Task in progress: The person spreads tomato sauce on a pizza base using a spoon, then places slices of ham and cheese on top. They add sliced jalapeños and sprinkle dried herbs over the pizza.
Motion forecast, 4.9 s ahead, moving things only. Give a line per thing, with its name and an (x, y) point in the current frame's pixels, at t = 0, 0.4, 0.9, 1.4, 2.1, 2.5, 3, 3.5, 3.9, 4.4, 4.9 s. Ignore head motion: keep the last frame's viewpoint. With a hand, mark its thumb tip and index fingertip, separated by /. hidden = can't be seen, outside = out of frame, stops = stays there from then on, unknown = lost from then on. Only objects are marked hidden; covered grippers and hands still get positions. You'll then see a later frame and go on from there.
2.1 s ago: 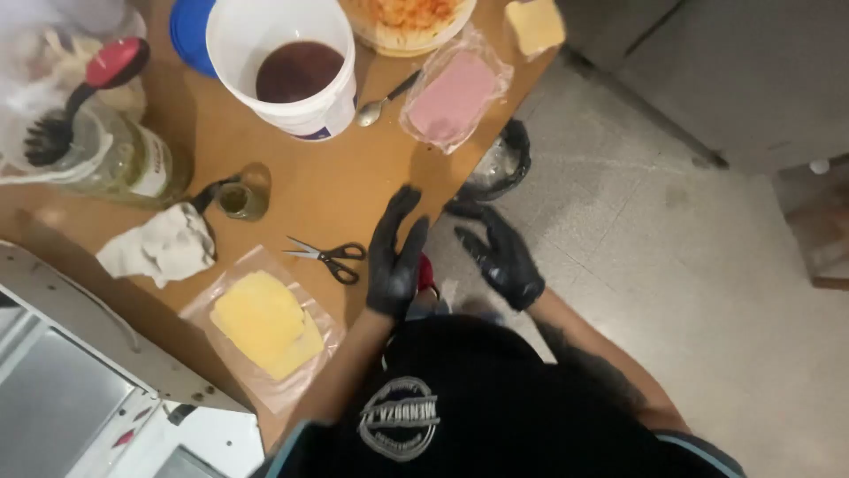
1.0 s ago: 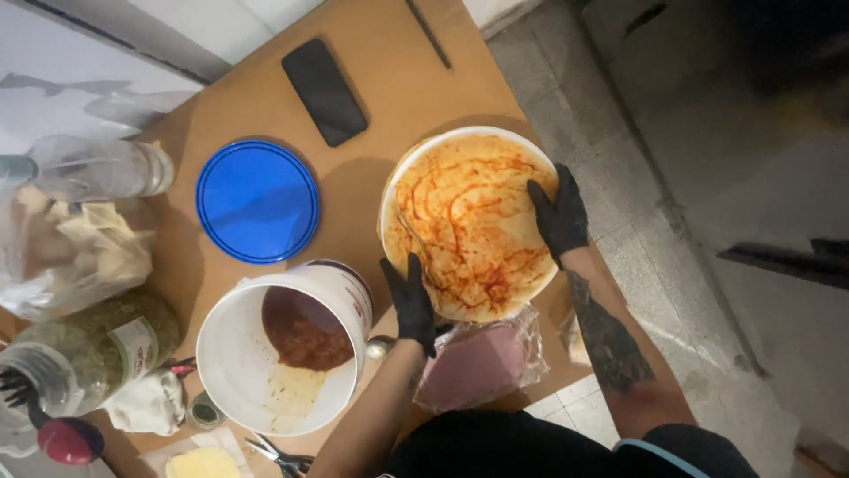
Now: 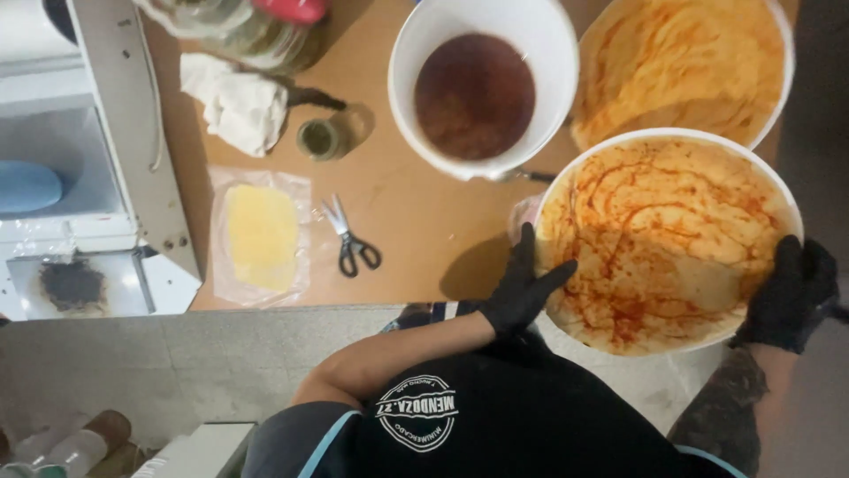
pizza base on white plate: (667, 240) (499, 249) (420, 232) stops
black-handled metal spoon: (520, 174) (520, 174) (520, 174) (520, 174) (522, 177) (642, 142) (550, 130) (468, 120) (399, 208) (408, 229) (425, 208)
black-handled scissors: (349, 239) (349, 239) (317, 231) stops
left hand: (569, 263)/(523, 216) (404, 265)/(384, 233) (349, 246)/(326, 219) (330, 257)/(315, 243) (352, 247)/(317, 224) (422, 148)/(383, 100) (424, 142)/(384, 95) (372, 172)/(346, 144) (323, 231)/(309, 210) (317, 244)/(303, 230) (432, 166)/(369, 106)
right hand: (790, 242)/(799, 239) (570, 261)/(584, 259) (469, 237)/(505, 218) (479, 234)/(497, 210) (545, 187)/(537, 177) (681, 170)/(669, 152) (488, 92)/(487, 96) (504, 135)/(500, 124) (457, 209)/(434, 207) (451, 243)/(434, 223) (532, 82)/(526, 77)

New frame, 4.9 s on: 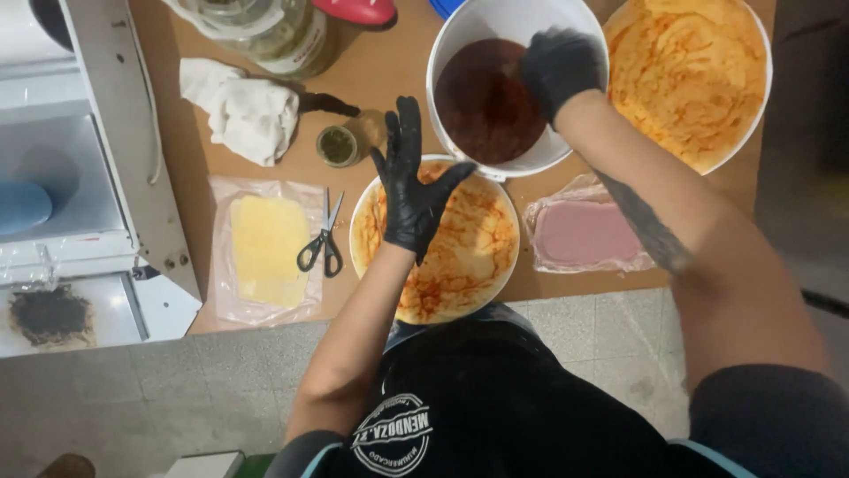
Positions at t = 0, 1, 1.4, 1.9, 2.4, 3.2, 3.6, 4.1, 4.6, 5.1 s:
black-handled metal spoon: (474, 201) (526, 145) (466, 255) (507, 224) (516, 187) (532, 118) (452, 232) (440, 239) (481, 219) (473, 227)
left hand: (473, 161)/(408, 103) (381, 225)/(352, 193) (361, 256)/(332, 231) (412, 213)/(381, 179) (494, 155)/(431, 94) (381, 215)/(338, 187) (372, 288)/(331, 262) (419, 319)/(353, 252) (407, 293)/(346, 246) (413, 312)/(352, 241)
right hand: (547, 80)/(540, 75) (558, 156)/(541, 144) (492, 264)/(473, 255) (535, 247)/(527, 231) (525, 92)/(521, 73) (570, 133)/(551, 119) (473, 239)/(464, 225) (473, 252)/(451, 239) (493, 234)/(495, 223) (489, 239)/(490, 221)

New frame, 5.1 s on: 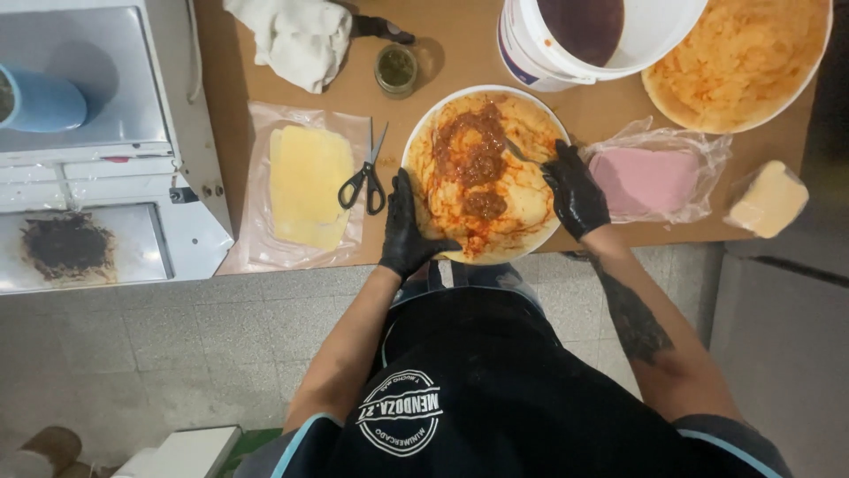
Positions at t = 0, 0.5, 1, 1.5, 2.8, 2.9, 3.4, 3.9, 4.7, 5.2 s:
black-handled metal spoon: (533, 161) (498, 210) (492, 222) (500, 245) (523, 147) (545, 163) (532, 175) (535, 230) (475, 209) (462, 172)
left hand: (464, 250)/(403, 174) (463, 260)/(409, 185) (459, 259)/(407, 182) (461, 262)/(407, 183) (466, 255)/(416, 181) (466, 256)/(417, 181) (464, 257)/(416, 180) (466, 252)/(419, 181) (465, 257)/(410, 183) (463, 254)/(407, 181)
right hand: (546, 176)/(549, 157) (506, 214)/(511, 207) (509, 233)/(502, 231) (535, 252)/(538, 240) (524, 186)/(531, 152) (543, 207)/(545, 179) (538, 211)/(545, 191) (538, 253)/(541, 237) (485, 229)/(483, 217) (477, 197)/(470, 183)

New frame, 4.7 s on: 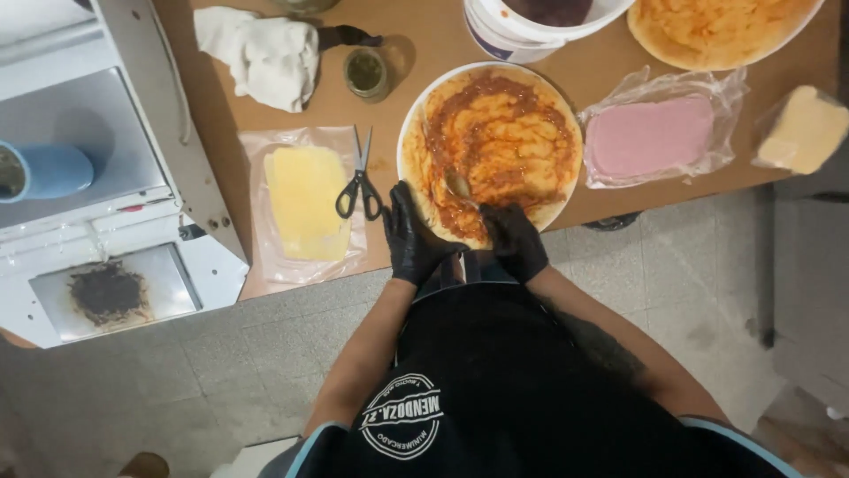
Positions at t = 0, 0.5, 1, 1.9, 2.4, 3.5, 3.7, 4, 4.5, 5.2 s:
black-handled metal spoon: (472, 202) (452, 167) (446, 209) (499, 219) (493, 141) (563, 189) (564, 182) (636, 107) (606, 38) (606, 38)
left hand: (469, 252)/(399, 187) (466, 249)/(397, 186) (468, 250)/(393, 187) (469, 253)/(391, 185) (458, 234)/(380, 177) (480, 211)/(429, 158) (493, 214)/(444, 163) (513, 202)/(505, 182) (563, 192)/(556, 170) (608, 185)/(600, 164)
right hand: (486, 221)/(482, 208) (473, 189)/(463, 176) (466, 217)/(462, 205) (530, 234)/(517, 223) (503, 154)/(508, 146) (588, 212)/(577, 188) (582, 212)/(575, 185) (632, 131)/(646, 117) (663, 113)/(684, 84) (593, 147)/(597, 111)

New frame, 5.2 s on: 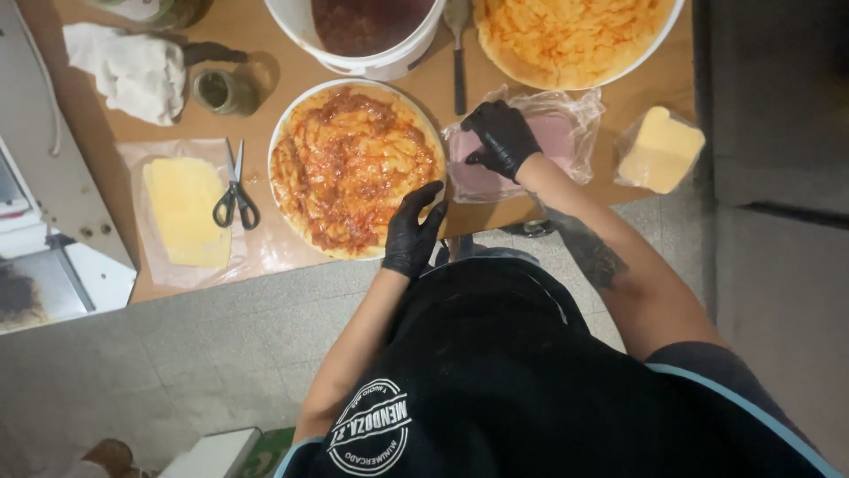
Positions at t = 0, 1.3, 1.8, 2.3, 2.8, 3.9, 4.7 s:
pink ham slice: (517, 150) (527, 145) (588, 154) (439, 171) (334, 142) stops
left hand: (446, 203)/(439, 183) (494, 157)/(489, 154) (599, 136)/(603, 123) (399, 184)/(379, 178) (292, 175)/(229, 175) (506, 170)/(505, 148) (523, 158)/(516, 152)
right hand: (467, 161)/(468, 126) (490, 166)/(498, 154) (566, 159)/(583, 140) (464, 163)/(462, 150) (362, 130)/(375, 83) (536, 151)/(560, 135) (545, 144)/(567, 130)

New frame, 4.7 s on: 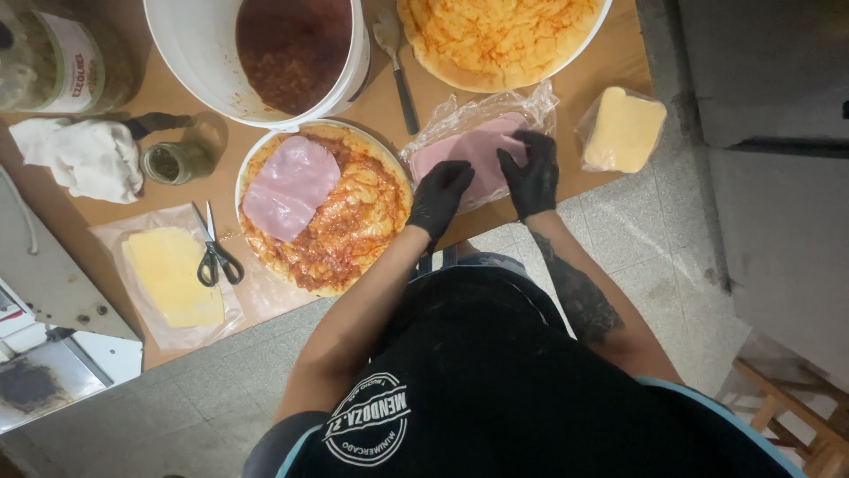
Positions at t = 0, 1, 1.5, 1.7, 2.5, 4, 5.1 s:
pink ham slice: (478, 159) (484, 163) (489, 174) (483, 180) (479, 177) (481, 191) (342, 261)
left hand: (474, 173)/(468, 165) (484, 159)/(459, 162) (478, 164)/(455, 163) (483, 155)/(457, 163) (478, 177)/(459, 167) (472, 192)/(451, 176) (319, 296)/(319, 267)
right hand: (497, 150)/(516, 133) (459, 200)/(466, 182) (501, 158)/(514, 150) (488, 173)/(500, 169) (463, 189)/(482, 154) (501, 185)/(507, 174) (356, 262)/(362, 232)

